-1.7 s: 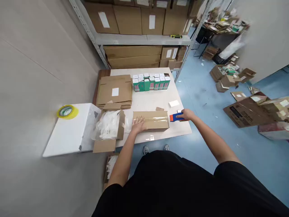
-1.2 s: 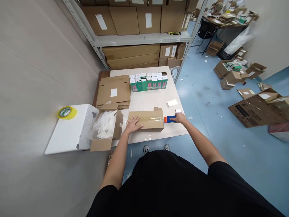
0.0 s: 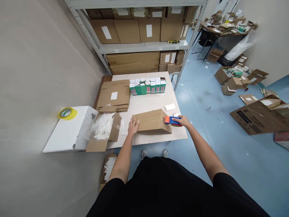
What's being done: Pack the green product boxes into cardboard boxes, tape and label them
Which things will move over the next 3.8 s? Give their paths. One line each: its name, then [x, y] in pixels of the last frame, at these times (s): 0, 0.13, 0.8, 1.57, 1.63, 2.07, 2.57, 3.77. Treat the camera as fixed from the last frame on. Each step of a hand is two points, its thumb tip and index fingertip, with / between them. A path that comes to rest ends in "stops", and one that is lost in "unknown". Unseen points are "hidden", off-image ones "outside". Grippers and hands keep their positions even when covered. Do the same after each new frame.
taped cardboard box: [152, 122] [147, 122] [150, 122] [154, 121] [154, 121] [144, 121] [134, 121] [152, 122]
blue and orange tape dispenser: [173, 121] [161, 120] [133, 121] [181, 120] [182, 121] [164, 122] [137, 118] [144, 120]
left hand: [139, 121]/[135, 117] [131, 122]/[129, 120] unknown
right hand: [172, 118]/[179, 121] [161, 117]/[168, 119] [130, 120]/[138, 116] [178, 120]/[185, 119] [180, 120]/[186, 120] [163, 119]/[170, 121] [136, 116]/[143, 117] [142, 120]/[148, 116]

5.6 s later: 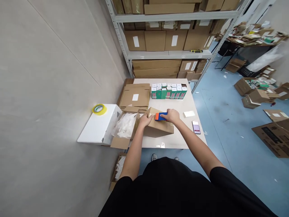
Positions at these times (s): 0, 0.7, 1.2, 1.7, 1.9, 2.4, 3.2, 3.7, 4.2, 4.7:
taped cardboard box: [158, 122] [173, 125] [173, 125] [173, 124] [172, 124] [170, 124] [170, 124] [172, 122] [168, 113] [164, 119]
blue and orange tape dispenser: [161, 116] [170, 118] [171, 120] [202, 125] [201, 125] [193, 133] [188, 135] [190, 137] stops
left hand: [152, 114]/[149, 114] [159, 117]/[160, 118] [163, 116]/[161, 115] unknown
right hand: [161, 115]/[167, 114] [171, 117]/[176, 116] [172, 118]/[177, 117] [200, 122]/[207, 122] [202, 123]/[208, 124] [198, 130]/[201, 131] [193, 128]/[191, 128] [186, 120]/[187, 124] unknown

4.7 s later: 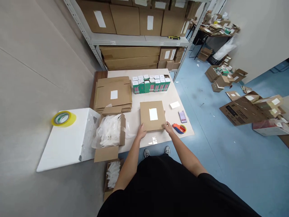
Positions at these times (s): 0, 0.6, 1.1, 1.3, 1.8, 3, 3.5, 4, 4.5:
white adhesive label: hidden hidden hidden hidden hidden [165, 104] [164, 99] [156, 103] [147, 106]
left hand: [146, 131]/[143, 123] [168, 105]/[168, 100] [172, 106]/[170, 103] [171, 106]/[170, 105] [172, 106]/[172, 105] [167, 101]/[166, 102] [163, 96]/[160, 98] [153, 100]/[151, 102] [144, 105]/[143, 106]

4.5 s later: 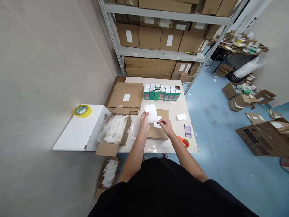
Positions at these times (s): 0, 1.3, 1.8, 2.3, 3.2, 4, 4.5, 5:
white adhesive label: [151, 113] [159, 124] [169, 122] [174, 123] [174, 127] [173, 130] [172, 129] [166, 132]
left hand: [149, 111]/[148, 112] [158, 128]/[160, 124] [169, 129]/[172, 124] [175, 131]/[177, 126] [175, 137]/[178, 131] [172, 132]/[171, 129] [174, 136]/[170, 128] [169, 140]/[168, 135]
right hand: [158, 121]/[158, 123] [160, 126]/[158, 126] [172, 128]/[170, 127] [179, 130]/[176, 130] [178, 135]/[176, 134] [177, 137]/[178, 137] [177, 137]/[177, 137] [171, 141]/[169, 137]

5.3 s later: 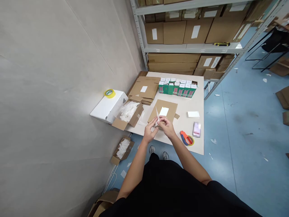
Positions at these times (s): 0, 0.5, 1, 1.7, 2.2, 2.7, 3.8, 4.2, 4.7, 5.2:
white adhesive label: [157, 117] [153, 119] [117, 130] [70, 175] [76, 174] [77, 164] [147, 111] [162, 113] [168, 120] [167, 120]
label backing paper: hidden [157, 117] [133, 123] [98, 155] [108, 153] hidden hidden hidden hidden hidden
left hand: [159, 126]/[159, 118] [148, 119]/[149, 123] [111, 134]/[115, 133] [65, 180]/[72, 178] [73, 177]/[77, 175] [75, 167]/[77, 166] [145, 118]/[142, 117] [158, 117]/[155, 117] [164, 122]/[163, 122] [163, 123]/[163, 123]
right hand: [158, 122]/[159, 123] [161, 121]/[163, 122] [134, 126]/[139, 126] [97, 154]/[102, 150] [106, 155]/[109, 152] [86, 161]/[89, 162] [153, 114]/[153, 116] [165, 117]/[165, 118] [169, 125]/[172, 125] [168, 126]/[171, 127]

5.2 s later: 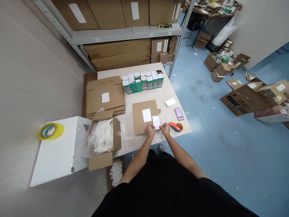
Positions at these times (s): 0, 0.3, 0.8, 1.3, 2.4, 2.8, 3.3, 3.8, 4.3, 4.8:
taped cardboard box: [146, 117] [146, 117] [146, 117] [146, 117] [129, 119] [135, 119] [139, 128] [131, 170] outside outside
left hand: [154, 127]/[154, 127] [155, 127]/[154, 127] [156, 127]/[155, 121] [152, 129]/[152, 121] [127, 130]/[119, 120] [131, 133]/[123, 120] [140, 148]/[126, 134] [149, 211]/[120, 200] outside outside
right hand: [160, 126]/[163, 126] [160, 127]/[164, 126] [160, 127]/[164, 126] [160, 123]/[159, 121] [139, 127]/[138, 119] [147, 121]/[144, 113] [157, 129]/[149, 118] [154, 166]/[139, 155] outside outside

